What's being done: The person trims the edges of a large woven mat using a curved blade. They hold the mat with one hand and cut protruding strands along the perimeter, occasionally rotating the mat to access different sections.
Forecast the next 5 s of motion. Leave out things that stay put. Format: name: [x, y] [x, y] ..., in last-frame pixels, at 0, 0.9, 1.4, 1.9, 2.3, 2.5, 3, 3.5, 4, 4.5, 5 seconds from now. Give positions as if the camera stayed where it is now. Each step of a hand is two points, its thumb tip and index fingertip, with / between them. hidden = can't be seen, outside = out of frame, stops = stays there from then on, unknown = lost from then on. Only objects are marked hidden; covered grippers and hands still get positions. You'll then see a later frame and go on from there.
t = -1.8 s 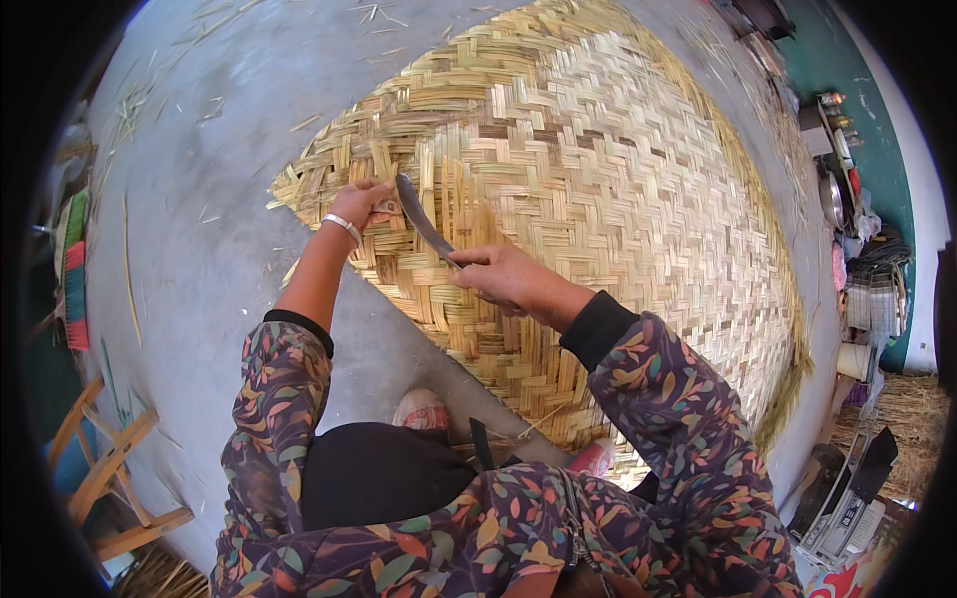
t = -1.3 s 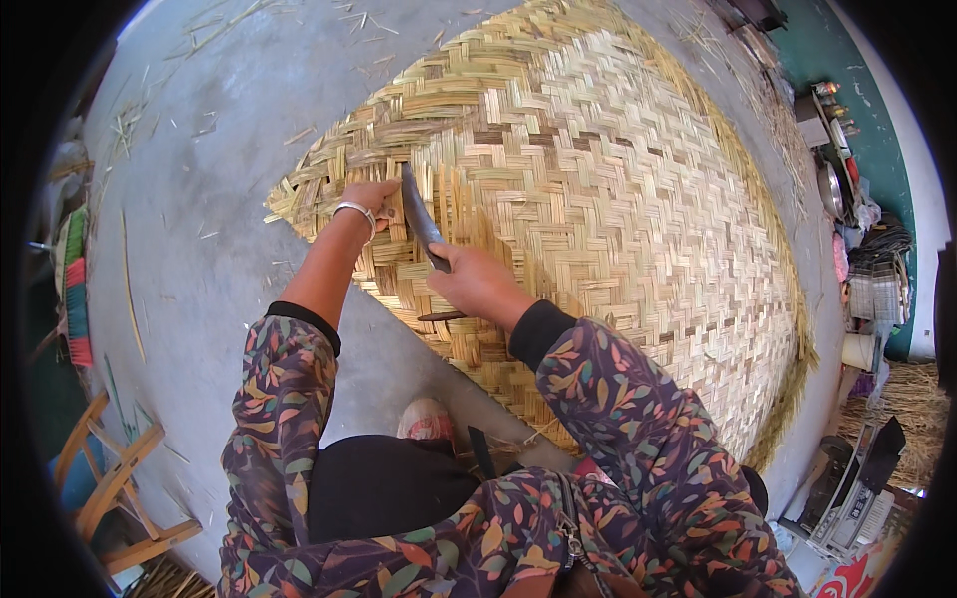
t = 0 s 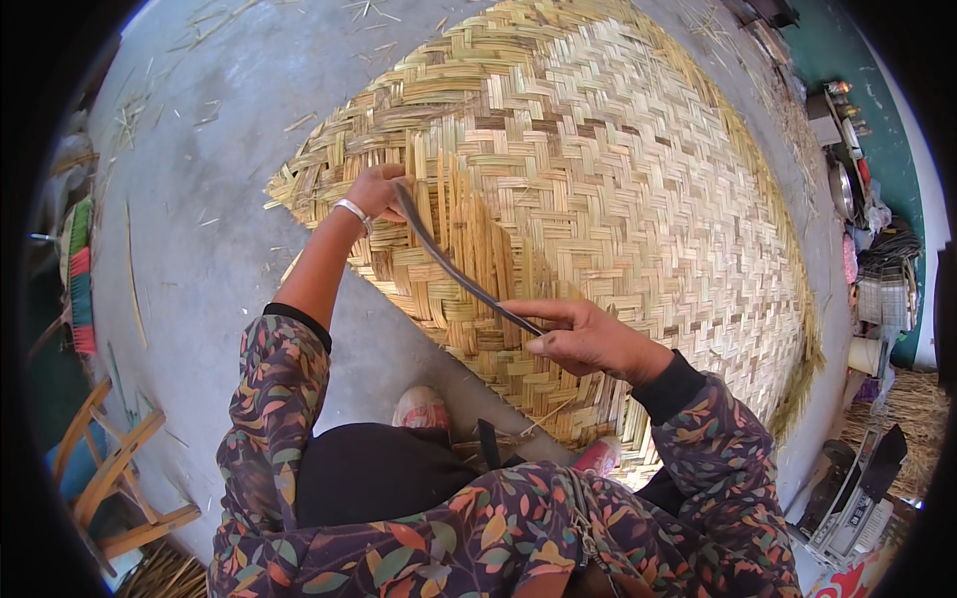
curved metal blade: [470, 287] [456, 249] [456, 238] [448, 240] [440, 259] [437, 259] [434, 250] [436, 248] stops
left hand: [412, 176]/[412, 181] [397, 182]/[398, 190] [397, 164]/[396, 185] [394, 156]/[395, 185] [402, 157]/[401, 179] [402, 158]/[406, 169] [399, 168]/[404, 175] [399, 171]/[395, 185] [404, 174]/[402, 188] [402, 176]/[397, 187] [412, 180]/[406, 193]
right hand: [536, 351]/[504, 315] [470, 280]/[460, 272] [473, 257]/[472, 270] [462, 271]/[456, 263] [440, 293]/[446, 280] [435, 293]/[443, 275] [433, 286]/[440, 276] [435, 287]/[442, 276] [440, 281]/[441, 267] [427, 277]/[434, 254] [441, 277]/[441, 259]

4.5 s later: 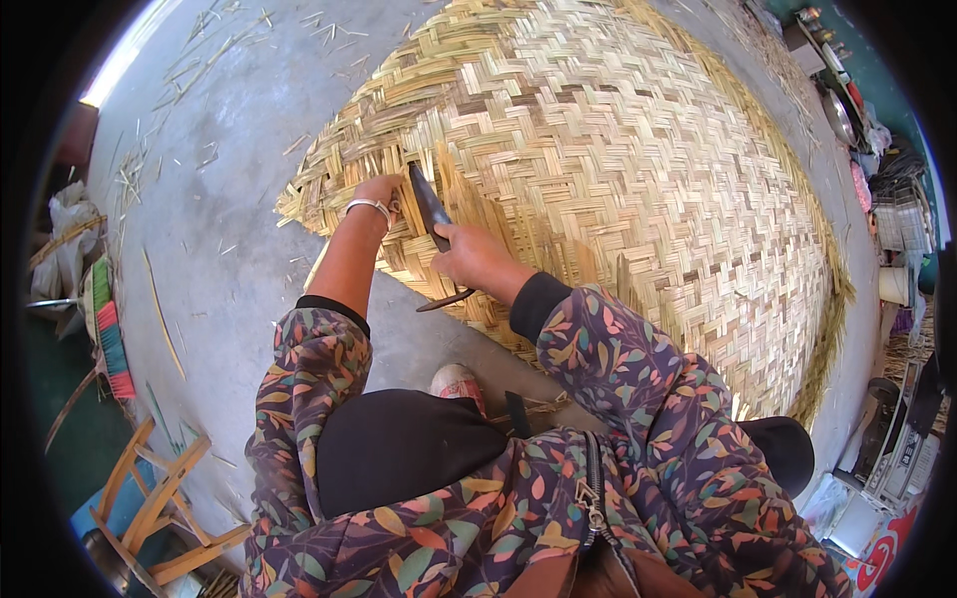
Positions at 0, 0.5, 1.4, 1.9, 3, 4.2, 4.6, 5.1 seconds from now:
curved metal blade: [438, 227] [445, 225] [444, 230] [443, 228] [474, 259] [464, 232] [459, 236] [456, 230]
left hand: [400, 174]/[397, 185] [412, 176]/[408, 190] [419, 176]/[396, 178] [418, 163]/[407, 184] [422, 187]/[399, 195] [414, 180]/[412, 194] [418, 191]/[416, 205] [431, 202]/[409, 214]
right hand: [438, 259]/[442, 238] [452, 257]/[450, 242] [457, 259]/[448, 241] [453, 265]/[446, 234] [487, 296]/[482, 276] [476, 262]/[469, 242] [463, 270]/[465, 244] [462, 275]/[464, 254]

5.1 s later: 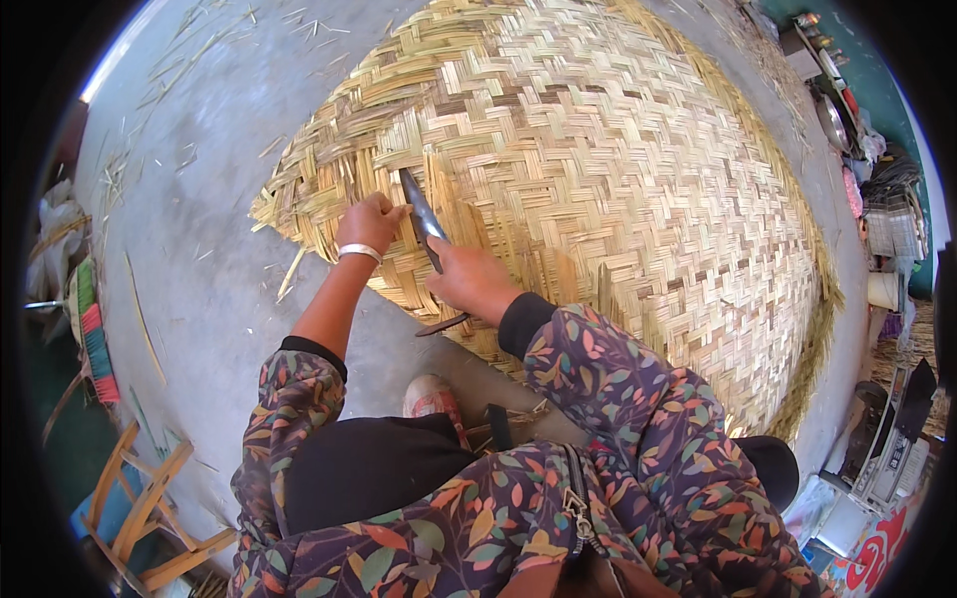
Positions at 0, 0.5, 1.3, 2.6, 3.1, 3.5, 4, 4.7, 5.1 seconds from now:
curved metal blade: [431, 236] [466, 295] [457, 256] [440, 243] [503, 306] [470, 318] [478, 266] [459, 257] [461, 253]
left hand: [407, 206]/[385, 218] [414, 191]/[417, 191] [405, 201]/[403, 207] [415, 197]/[401, 217] [416, 205]/[396, 211] [435, 214]/[435, 223] [426, 218]/[425, 228] [433, 229]/[424, 242] [431, 206]/[424, 224]
right hand: [436, 283]/[439, 260] [522, 354]/[486, 311] [471, 292]/[466, 271] [451, 283]/[449, 263] [539, 366]/[516, 318] [531, 374]/[488, 332] [493, 299]/[481, 278] [465, 297]/[464, 267] [467, 298]/[462, 267]

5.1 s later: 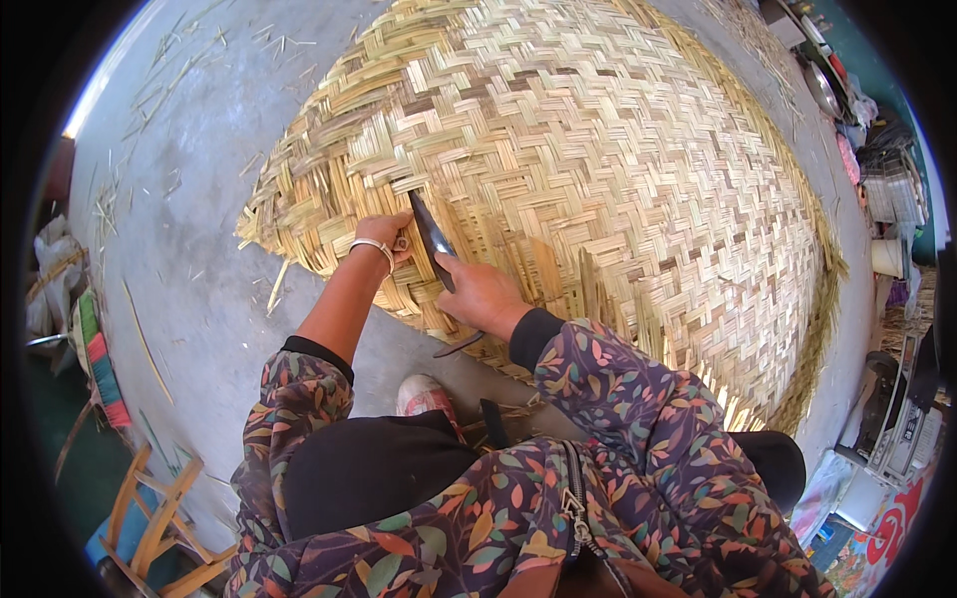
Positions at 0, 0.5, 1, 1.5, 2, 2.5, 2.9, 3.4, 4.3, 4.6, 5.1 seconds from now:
curved metal blade: [440, 251] [467, 280] [502, 280] [489, 292] [475, 263] [468, 271] [463, 264] [463, 263] [466, 260] [534, 303] [522, 297]
left hand: [409, 207]/[404, 225] [415, 229]/[396, 238] [436, 226]/[436, 232] [425, 231]/[422, 248] [423, 221]/[423, 234] [426, 219]/[425, 236] [425, 213]/[421, 233] [421, 213]/[414, 234] [441, 230]/[406, 242] [442, 232]/[410, 240] [451, 228]/[451, 228]
right hand: [449, 296]/[443, 265] [493, 335]/[488, 306] [555, 340]/[518, 293] [518, 315]/[492, 297] [484, 297]/[476, 268] [476, 309]/[472, 274] [474, 305]/[466, 268] [473, 305]/[467, 267] [479, 296]/[472, 269] [568, 349]/[553, 317] [577, 347]/[537, 304]

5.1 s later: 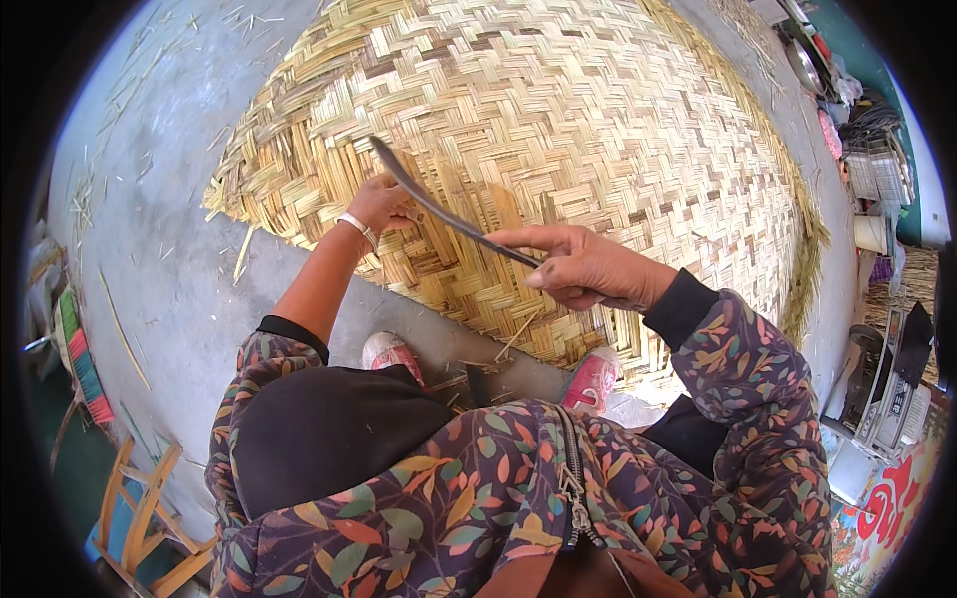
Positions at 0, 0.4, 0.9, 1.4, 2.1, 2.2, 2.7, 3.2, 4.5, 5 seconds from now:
curved metal blade: [476, 235] [478, 247] [462, 244] [461, 237] [557, 267] [557, 249] [520, 270] [504, 262] [484, 244] [568, 256]
left hand: [413, 184]/[412, 186] [416, 186]/[409, 192] [415, 185]/[416, 205] [423, 191]/[417, 207] [431, 208]/[419, 205] [433, 203]/[428, 189] [457, 212]/[449, 219] [444, 223]/[438, 236] [458, 247]/[447, 231] [442, 209]/[435, 192]
right hand: [534, 283]/[493, 244] [511, 290]/[492, 261] [476, 289]/[471, 254] [473, 280]/[465, 242] [593, 325]/[567, 281] [597, 311]/[566, 265] [573, 326]/[534, 285] [537, 304]/[515, 277] [499, 289]/[490, 248] [624, 324]/[590, 276]

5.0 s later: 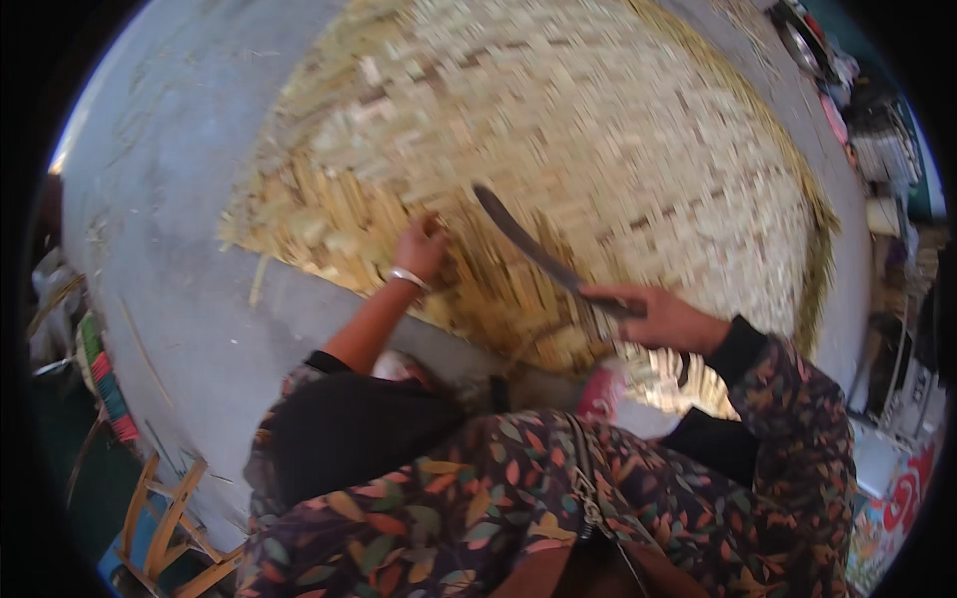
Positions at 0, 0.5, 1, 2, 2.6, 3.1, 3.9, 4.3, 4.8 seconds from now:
curved metal blade: [561, 274] [520, 289] [503, 293] [498, 272] [500, 274] [581, 296] [547, 302] [531, 294] [521, 284]
left hand: [444, 231]/[436, 215] [466, 243]/[465, 248] [452, 251]/[459, 252] [460, 240]/[458, 254] [469, 257]/[454, 273] [468, 246]/[464, 247] [478, 256]/[472, 266] [471, 244]/[467, 254] [480, 244]/[475, 257]
right hand: [619, 338]/[585, 292] [572, 337]/[537, 303] [559, 335]/[526, 309] [513, 313]/[502, 276] [519, 313]/[505, 274] [624, 353]/[599, 309] [584, 344]/[557, 315] [550, 338]/[536, 301] [545, 327]/[529, 288]

